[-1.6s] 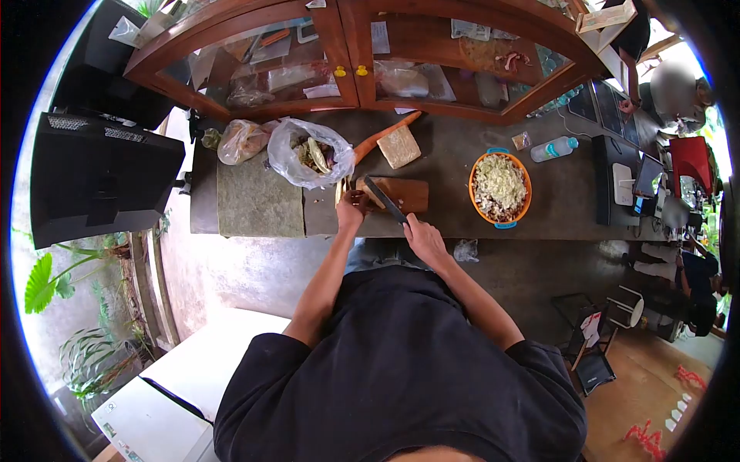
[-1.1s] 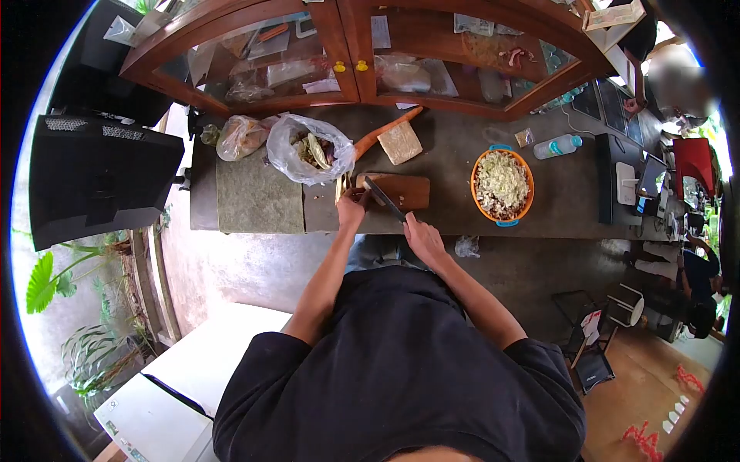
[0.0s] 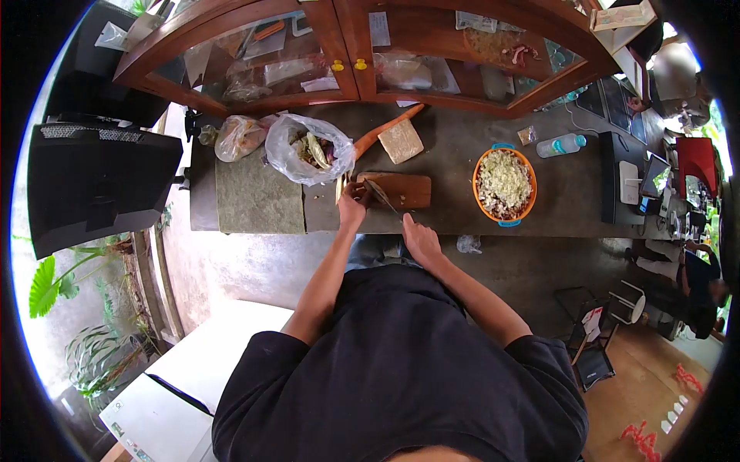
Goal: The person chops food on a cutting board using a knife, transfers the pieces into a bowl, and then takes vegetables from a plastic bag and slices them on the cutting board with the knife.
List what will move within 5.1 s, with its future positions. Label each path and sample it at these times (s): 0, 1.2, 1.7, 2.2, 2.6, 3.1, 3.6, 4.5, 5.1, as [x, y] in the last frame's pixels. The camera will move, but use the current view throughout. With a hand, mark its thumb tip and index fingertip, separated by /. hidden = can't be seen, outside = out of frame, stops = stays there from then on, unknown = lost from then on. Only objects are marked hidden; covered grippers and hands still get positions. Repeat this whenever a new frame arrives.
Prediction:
right hand: [407, 229]/[410, 225] [397, 217]/[399, 209] [399, 217]/[403, 211] [411, 221]/[415, 212] [411, 221]/[416, 216] [411, 224]/[415, 215] [403, 223]/[408, 218] [395, 223]/[401, 220] [394, 226]/[399, 221]

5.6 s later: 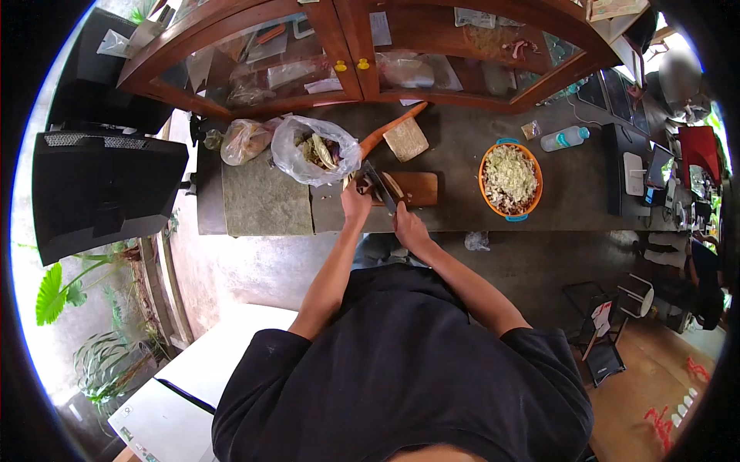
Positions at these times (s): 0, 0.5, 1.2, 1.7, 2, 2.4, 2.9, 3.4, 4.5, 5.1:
dark-bladed kitchen knife: [383, 191] [384, 194] [393, 207] [399, 213] [400, 214] [403, 212] [404, 205] [379, 206] [406, 200] [398, 200]
purple eggplant piece: [367, 185] [367, 185] [366, 186] [367, 186] [367, 186] [367, 185] [363, 185] [348, 192] [372, 182] [370, 187]
left hand: [368, 189]/[364, 181] [368, 187]/[363, 175] [369, 188]/[362, 176] [369, 188]/[362, 175] [371, 187]/[362, 175] [369, 187]/[361, 175] [369, 190]/[355, 178] [351, 195]/[339, 183] [372, 188]/[368, 179] [373, 189]/[366, 184]
right hand: [396, 218]/[402, 214] [399, 221]/[404, 214] [412, 235]/[416, 227] [418, 243]/[423, 237] [420, 243]/[426, 237] [419, 234]/[425, 228] [420, 226]/[424, 217] [399, 225]/[402, 220] [421, 223]/[427, 220] [413, 221]/[420, 220]

